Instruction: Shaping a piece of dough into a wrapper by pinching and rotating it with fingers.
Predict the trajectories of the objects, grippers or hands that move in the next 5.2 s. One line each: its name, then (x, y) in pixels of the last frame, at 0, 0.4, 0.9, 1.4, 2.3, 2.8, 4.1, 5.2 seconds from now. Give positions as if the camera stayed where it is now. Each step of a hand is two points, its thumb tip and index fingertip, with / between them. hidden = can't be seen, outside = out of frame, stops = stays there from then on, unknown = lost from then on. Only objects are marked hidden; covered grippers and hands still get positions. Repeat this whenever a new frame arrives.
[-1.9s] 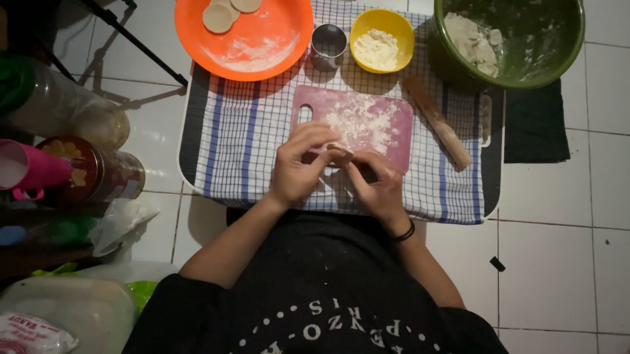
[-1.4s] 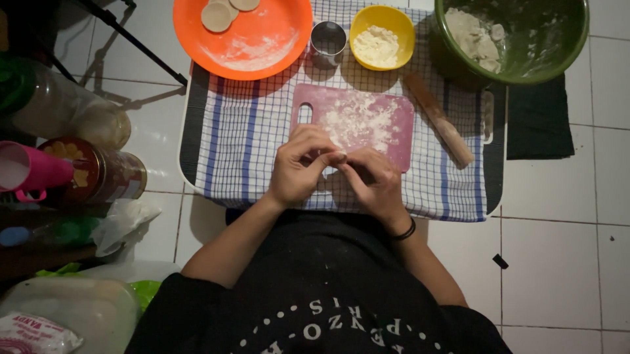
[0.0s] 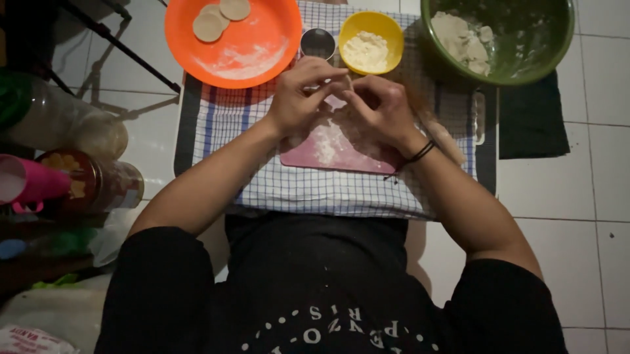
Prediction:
small round dough wrapper: (344, 84) (341, 94) (343, 92) (342, 96) (344, 87) (345, 93) (347, 91) (342, 99)
left hand: (342, 87)/(348, 76) (340, 89)/(342, 88) (345, 85)/(349, 70) (345, 92)/(346, 85) (344, 100)/(336, 92) (343, 106)/(339, 97) (346, 104)/(343, 106) (347, 105)/(342, 102)
right hand: (344, 97)/(348, 92) (347, 103)/(345, 96) (345, 101)/(346, 93) (345, 102)/(345, 99) (352, 97)/(351, 93) (350, 98)/(350, 94) (354, 98)/(351, 93) (345, 108)/(349, 106)

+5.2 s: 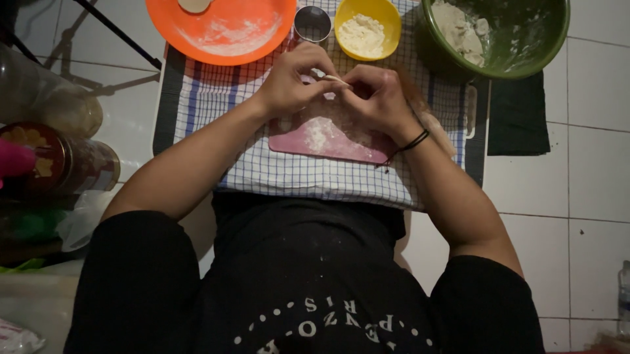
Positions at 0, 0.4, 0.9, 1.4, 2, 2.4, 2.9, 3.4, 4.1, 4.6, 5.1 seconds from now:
left hand: (340, 88)/(335, 85) (341, 82)/(337, 74) (338, 78)/(335, 75) (338, 75)/(333, 76) (336, 77)/(337, 74) (335, 78)/(338, 74) (333, 70)/(337, 64) (330, 74)/(340, 66) (338, 79)/(342, 67) (331, 65)/(335, 61) (335, 71)/(338, 65)
right hand: (338, 91)/(342, 89) (337, 89)/(339, 86) (333, 91)/(333, 81) (341, 86)/(346, 90) (342, 87)/(340, 79) (343, 85)/(343, 80) (341, 85)/(341, 77) (344, 82)/(343, 78) (341, 87)/(343, 85) (337, 91)/(340, 87) (345, 78)/(345, 75)

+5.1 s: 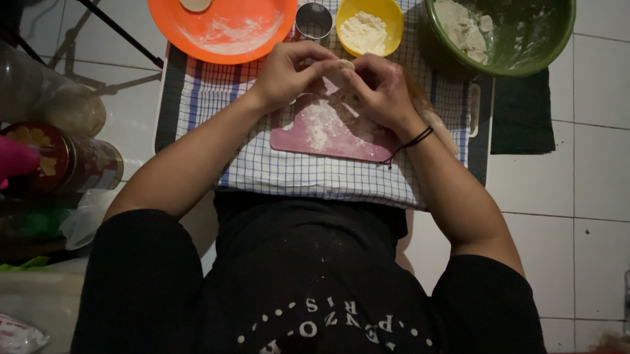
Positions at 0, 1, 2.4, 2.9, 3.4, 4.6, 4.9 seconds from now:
left hand: (335, 69)/(338, 64) (338, 79)/(336, 74) (340, 83)/(345, 60) (335, 74)/(341, 60) (339, 76)/(342, 67) (339, 74)/(340, 69) (342, 80)/(345, 63)
right hand: (345, 77)/(345, 73) (335, 83)/(343, 83) (336, 88)/(347, 91) (333, 94)/(334, 90) (338, 89)/(344, 93) (339, 88)/(347, 94) (338, 90)/(337, 92)

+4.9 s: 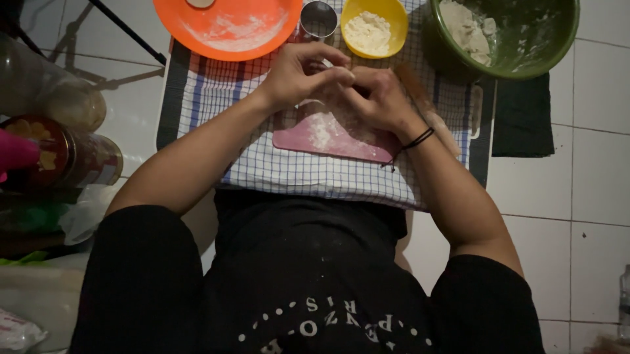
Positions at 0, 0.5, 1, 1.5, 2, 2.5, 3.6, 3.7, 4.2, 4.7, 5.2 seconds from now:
small round dough wrapper: (343, 79) (340, 79) (340, 73) (341, 71) (341, 70) (342, 76) (345, 74) (347, 74) (355, 77) (355, 65) (346, 68)
left hand: (345, 80)/(348, 63) (340, 74)/(344, 72) (343, 72)/(341, 69) (340, 69)/(341, 66) (346, 77)/(345, 71) (344, 81)/(338, 77) (341, 65)/(343, 68) (343, 67)/(342, 69) (348, 78)/(349, 75) (347, 81)/(343, 73) (336, 78)/(336, 73)
right hand: (341, 90)/(340, 92) (336, 97)/(340, 93) (342, 88)/(345, 85) (342, 88)/(348, 87) (344, 90)/(347, 86) (345, 90)/(346, 87) (345, 86)/(342, 89) (344, 85)/(341, 89) (346, 88)/(357, 95) (351, 78)/(353, 70) (346, 81)/(345, 71)

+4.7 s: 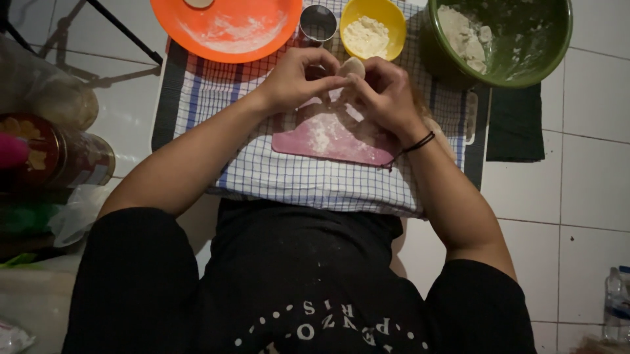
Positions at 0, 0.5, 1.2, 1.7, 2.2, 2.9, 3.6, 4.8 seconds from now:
small round dough wrapper: (352, 70) (343, 73) (344, 76) (344, 77) (344, 81) (340, 75) (335, 77) (341, 77)
right hand: (349, 82)/(351, 74) (344, 86)/(343, 76) (342, 93)/(341, 79) (341, 92)/(342, 84) (344, 92)/(345, 88) (341, 92)/(345, 91) (343, 88)/(345, 91) (338, 86)/(340, 78)

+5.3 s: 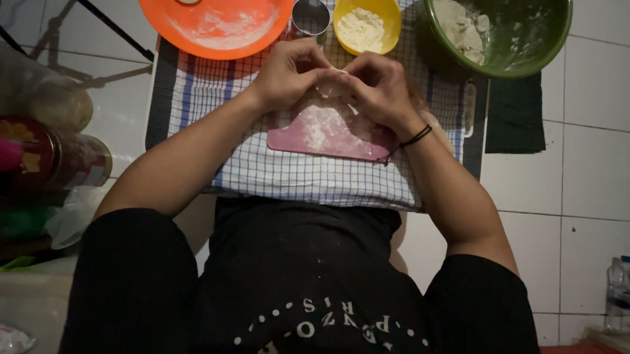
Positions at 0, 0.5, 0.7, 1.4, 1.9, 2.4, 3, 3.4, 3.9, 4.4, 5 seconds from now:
small round dough wrapper: (335, 81) (332, 82) (330, 81) (328, 84) (336, 69) (335, 69) (337, 73) (339, 72) (337, 59) (337, 70) (335, 77)
left hand: (335, 78)/(327, 75) (336, 73)/(340, 61) (333, 71)/(336, 63) (332, 72)/(333, 72) (334, 78)/(338, 54) (334, 78)/(335, 71) (336, 80)/(328, 78) (336, 76)/(325, 76) (334, 67)/(331, 67) (327, 75)/(332, 67) (333, 72)/(328, 76)
right hand: (342, 82)/(345, 78) (341, 83)/(341, 73) (340, 84)/(339, 79) (335, 87)/(336, 78) (341, 80)/(345, 78) (339, 84)/(341, 81) (336, 90)/(338, 87) (337, 91)/(338, 89) (340, 78)/(343, 74) (338, 86)/(339, 83) (330, 94)/(332, 87)

